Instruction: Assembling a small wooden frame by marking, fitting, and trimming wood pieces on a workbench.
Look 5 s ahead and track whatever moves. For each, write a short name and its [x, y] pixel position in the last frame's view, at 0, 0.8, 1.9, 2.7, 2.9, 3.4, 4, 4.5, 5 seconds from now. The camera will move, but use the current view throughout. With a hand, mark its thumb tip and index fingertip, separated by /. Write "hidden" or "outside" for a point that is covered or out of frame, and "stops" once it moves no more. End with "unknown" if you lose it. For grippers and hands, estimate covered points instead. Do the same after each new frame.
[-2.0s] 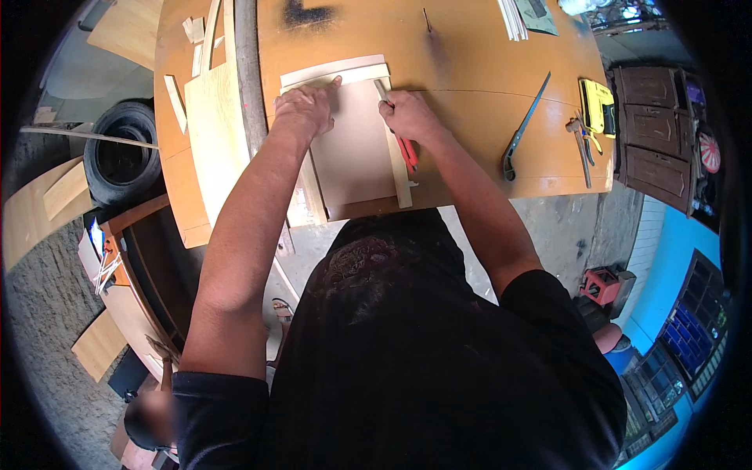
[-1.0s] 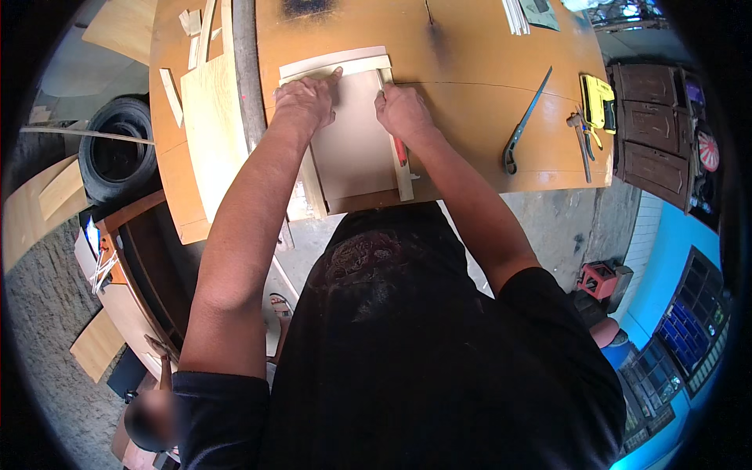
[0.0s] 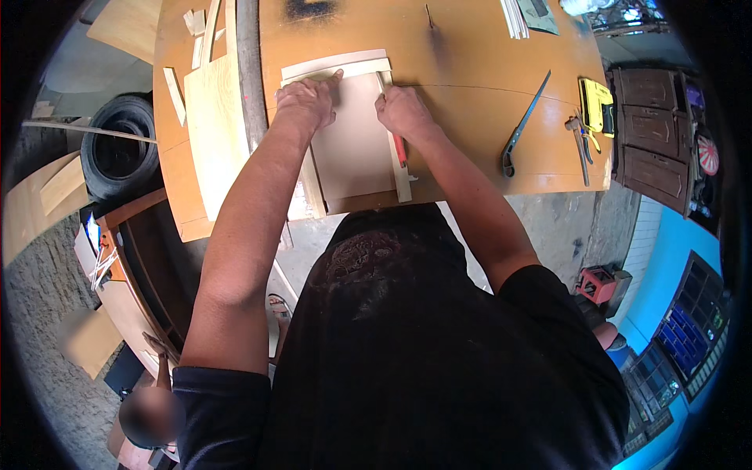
red utility knife: [391, 119] [456, 146] [449, 78] [447, 74] [420, 77] [401, 72] stops
left hand: [326, 111]/[338, 75] [328, 116]/[335, 79] [329, 116]/[335, 82] [327, 115]/[332, 79] [327, 109]/[336, 77] [338, 99]/[344, 73] [326, 100]/[320, 80] [293, 104]/[285, 72] [302, 87]/[304, 69]
right hand: [380, 98]/[386, 101] [438, 131]/[444, 144] [440, 73]/[434, 75] [437, 69]/[432, 70] [406, 68]/[402, 71] [392, 77]/[395, 74] [390, 68]/[396, 68] [382, 67]/[388, 71] [387, 72]/[395, 69]

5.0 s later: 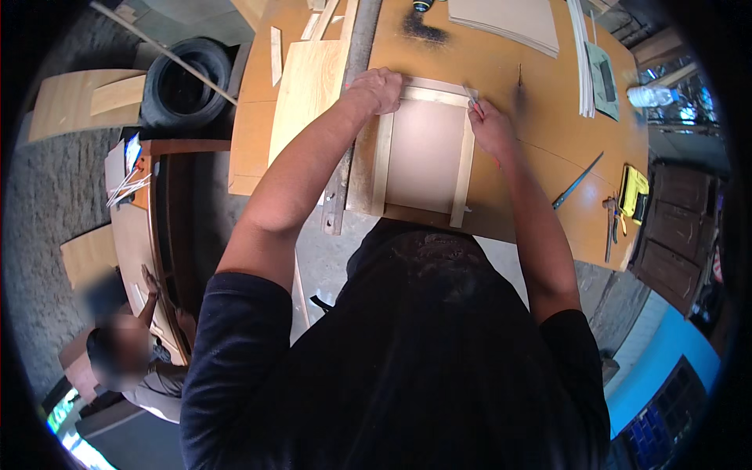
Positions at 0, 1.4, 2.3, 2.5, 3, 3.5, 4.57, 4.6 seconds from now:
red utility knife: [479, 114] [404, 146] stops
short wooden strip: [429, 95] [442, 103] stops
right hand: [470, 109]/[475, 109] [398, 133]/[405, 142] stops

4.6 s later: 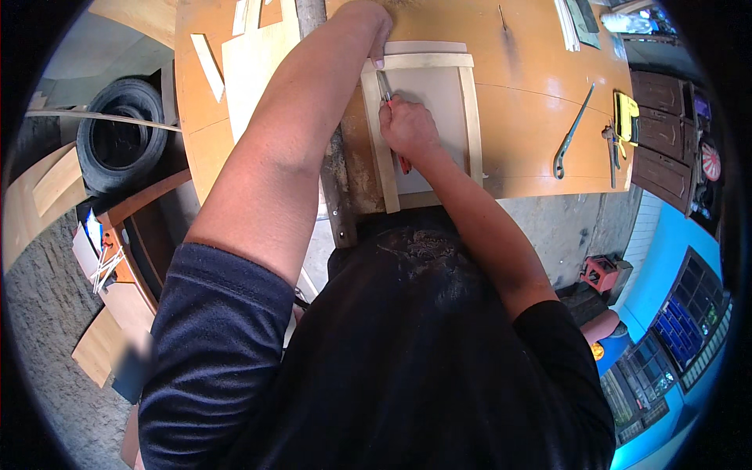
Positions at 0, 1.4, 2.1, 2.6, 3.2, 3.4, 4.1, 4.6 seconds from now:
red utility knife: [394, 121] [388, 121] [393, 120] [524, 186] [506, 156] [488, 132] [495, 119] [545, 111]
short wooden strip: [417, 61] [413, 60] [416, 59] [410, 59] [276, 75] [350, 119] [404, 80] [479, 124]
long wooden strip: [378, 141] [378, 141] [378, 141] [378, 141] [378, 141] [378, 141] [412, 108] [504, 78]
long wooden strip: [472, 125] [472, 125] [472, 125] [472, 125] [472, 125] [472, 125] [492, 102] [560, 79]
thin beige board: [428, 116] [428, 116] [428, 116] [428, 116] [428, 116] [428, 116] [453, 92] [525, 68]
left hand: [370, 63]/[365, 52] [369, 64]/[362, 53] [372, 68]/[365, 52] [357, 44]/[354, 28] [289, 113]/[276, 103] [342, 162]/[332, 153] [390, 116]/[382, 115] [419, 118]/[423, 95]
right hand: [383, 103]/[394, 112] [380, 102]/[391, 111] [386, 104]/[392, 110] [512, 168]/[514, 184] [492, 154]/[496, 147] [472, 131]/[482, 132] [474, 101]/[478, 107] [525, 96]/[530, 89]

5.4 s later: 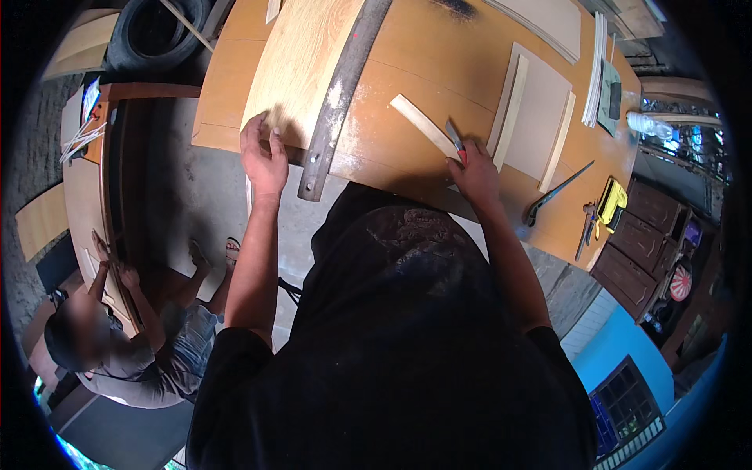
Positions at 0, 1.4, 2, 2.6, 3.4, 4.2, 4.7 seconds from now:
red utility knife: [461, 149] [469, 124] [457, 191] [500, 162] [509, 213] [485, 202] [445, 192]
short wooden strip: [425, 126] [425, 126] [425, 126] [425, 126] [455, 101] [433, 90] [443, 89]
long wooden strip: [511, 113] [511, 113] [511, 113] [520, 116] [544, 145] [513, 137] [475, 117]
left hand: [276, 130]/[267, 112] [283, 79]/[280, 67] [306, 23]/[300, 15] [394, 125]/[393, 105] [446, 110]/[456, 92] [412, 99]/[428, 83] [436, 115]/[439, 76]
right hand: [448, 161]/[462, 147] [447, 131]/[464, 128] [448, 193]/[459, 191] [486, 163]/[500, 166] [490, 200]/[493, 204] [463, 196]/[477, 201] [434, 194]/[451, 195]

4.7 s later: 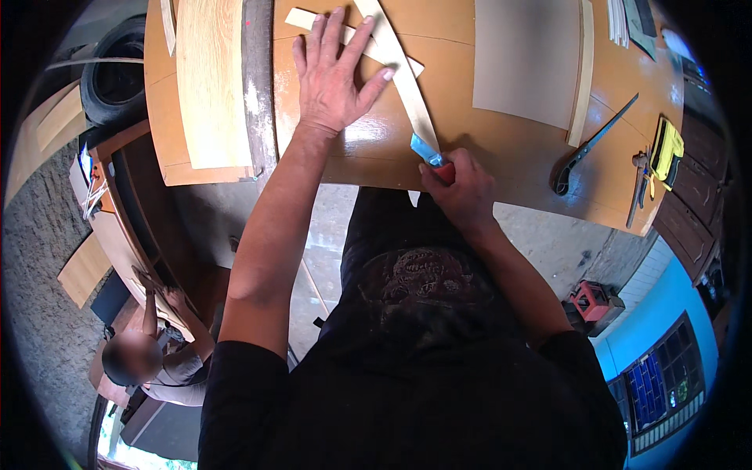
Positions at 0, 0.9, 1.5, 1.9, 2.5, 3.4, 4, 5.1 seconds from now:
red utility knife: [437, 163] [425, 169] stops
long wooden strip: [399, 70] [410, 58] [414, 58] [413, 56] [408, 53] [407, 52] [401, 48] [406, 51]
left hand: [393, 70]/[375, 19] [397, 81]/[383, 30] [393, 80]/[380, 31] [389, 79]/[381, 30] [394, 79]/[385, 30] stops
right hand: [423, 170]/[447, 166] [415, 173]/[438, 172] [413, 175]/[436, 173] [409, 179]/[433, 171] stops

